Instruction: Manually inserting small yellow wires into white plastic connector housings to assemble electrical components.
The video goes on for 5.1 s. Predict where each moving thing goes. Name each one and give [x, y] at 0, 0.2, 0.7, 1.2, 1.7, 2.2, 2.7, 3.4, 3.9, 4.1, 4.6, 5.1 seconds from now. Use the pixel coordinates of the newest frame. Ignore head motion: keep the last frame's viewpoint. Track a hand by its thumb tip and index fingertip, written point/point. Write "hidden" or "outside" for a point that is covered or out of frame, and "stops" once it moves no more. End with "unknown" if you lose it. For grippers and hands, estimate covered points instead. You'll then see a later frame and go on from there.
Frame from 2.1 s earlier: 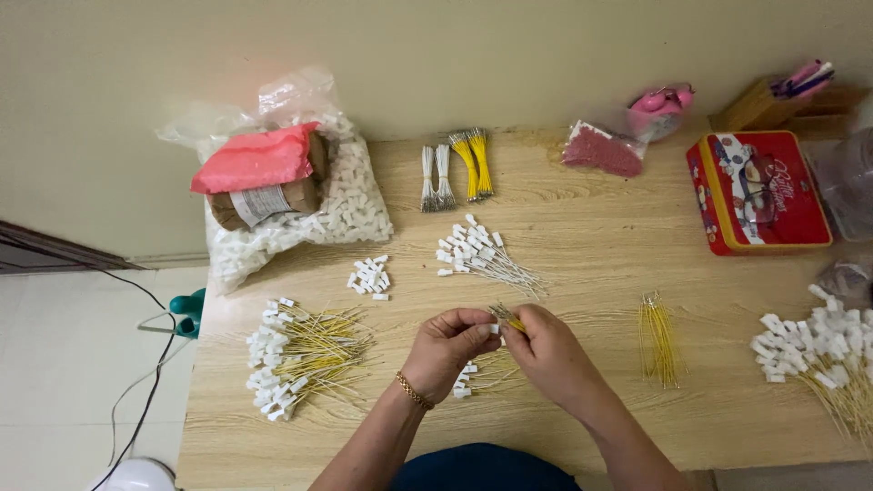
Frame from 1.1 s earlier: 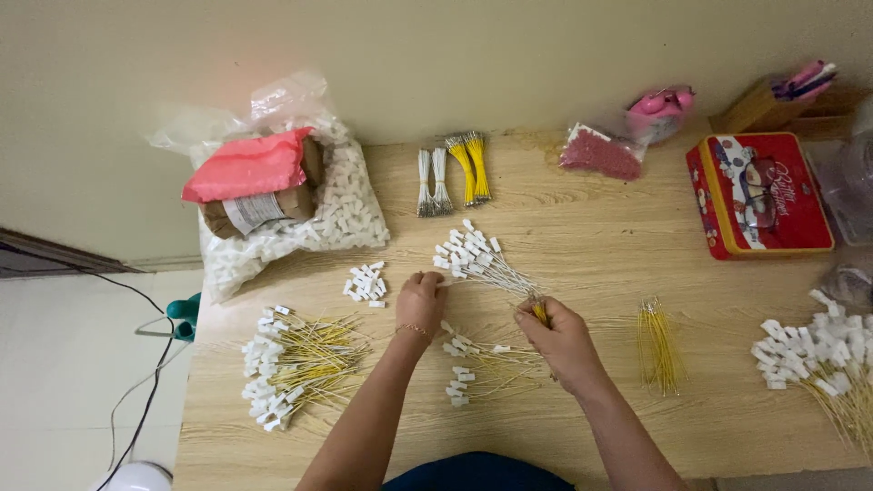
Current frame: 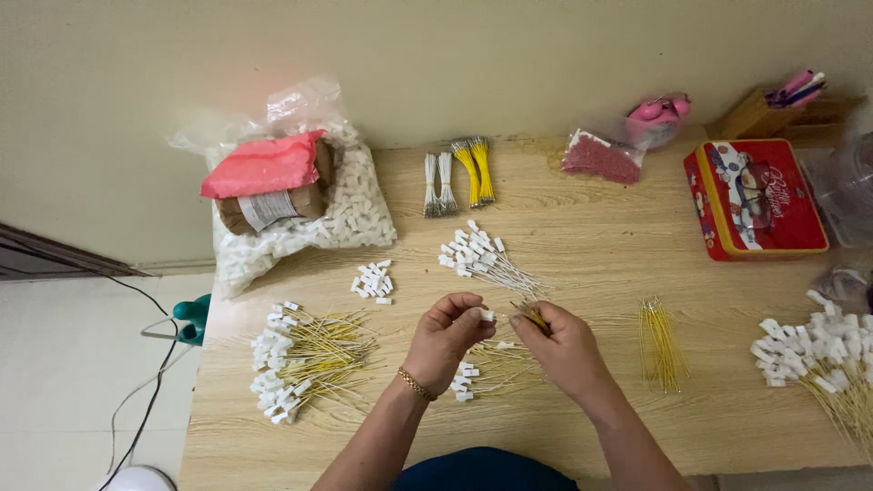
bunch of yellow wires: [535, 318] [533, 320] [523, 317] [512, 323] [544, 305] [535, 308] [529, 322] [530, 327] [527, 329] [526, 322] [517, 332] [504, 334]
white connector with wire lead: [487, 315] [487, 316] [487, 318] [491, 331] [457, 341] hidden hidden hidden hidden hidden hidden hidden
left hand: [476, 311]/[478, 303] [478, 317]/[479, 303] [480, 318]/[479, 304] [485, 332]/[483, 319] [465, 283]/[467, 273] [476, 312]/[477, 302] [476, 321]/[484, 315] [477, 320]/[483, 317] [481, 324]/[487, 320] [478, 320]/[485, 317] [488, 330]/[491, 328] [479, 331]/[480, 333]
right hand: [513, 324]/[516, 336] [515, 323]/[513, 332] [510, 327]/[511, 328] [509, 334]/[514, 344] [542, 305]/[536, 314] [515, 320]/[512, 318] [513, 336]/[512, 328] [514, 338]/[513, 333] [510, 339]/[510, 339] [512, 333]/[516, 338] [512, 340]/[517, 343] [502, 342]/[505, 341]

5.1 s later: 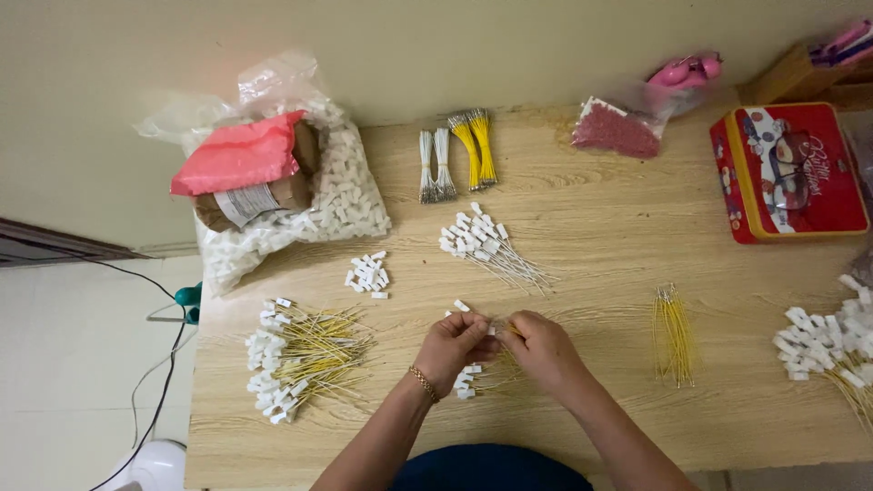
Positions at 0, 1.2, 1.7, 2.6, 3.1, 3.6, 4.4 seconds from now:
bunch of yellow wires: [509, 327] [519, 308] [529, 318] [541, 327] [538, 326] [523, 322] [552, 293]
white connector with wire lead: hidden hidden [499, 315] [500, 317] [502, 319] [503, 321] [465, 305]
left hand: [482, 323]/[483, 324] [494, 308]/[494, 297] [497, 320]/[499, 310] [485, 316]/[487, 296] [488, 318]/[492, 299] [492, 320]/[495, 310] [449, 250]/[456, 238]
right hand: [506, 336]/[509, 335] [504, 319]/[510, 319] [510, 328]/[511, 331] [524, 334]/[524, 323] [521, 335]/[518, 320] [515, 332]/[514, 330] [549, 301]/[545, 307]

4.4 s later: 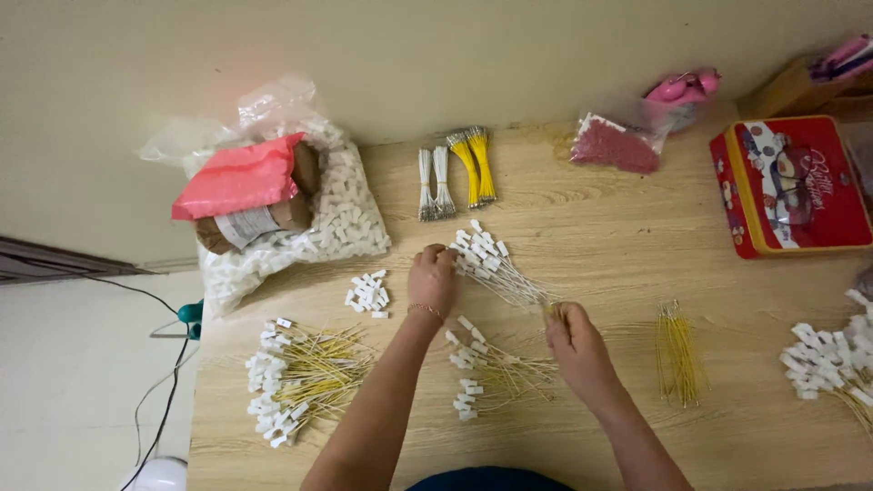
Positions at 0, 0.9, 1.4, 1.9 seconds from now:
bunch of yellow wires: [554, 312] [536, 343] stops
white connector with wire lead: [454, 250] [487, 337] [486, 345] [490, 344]
left hand: [450, 266]/[457, 254] [479, 338]/[487, 329] [479, 347]/[484, 330] [483, 347]/[485, 331]
right hand: [552, 320]/[548, 327] [517, 352]/[515, 346] [524, 365]/[526, 355] [518, 359]/[520, 354]

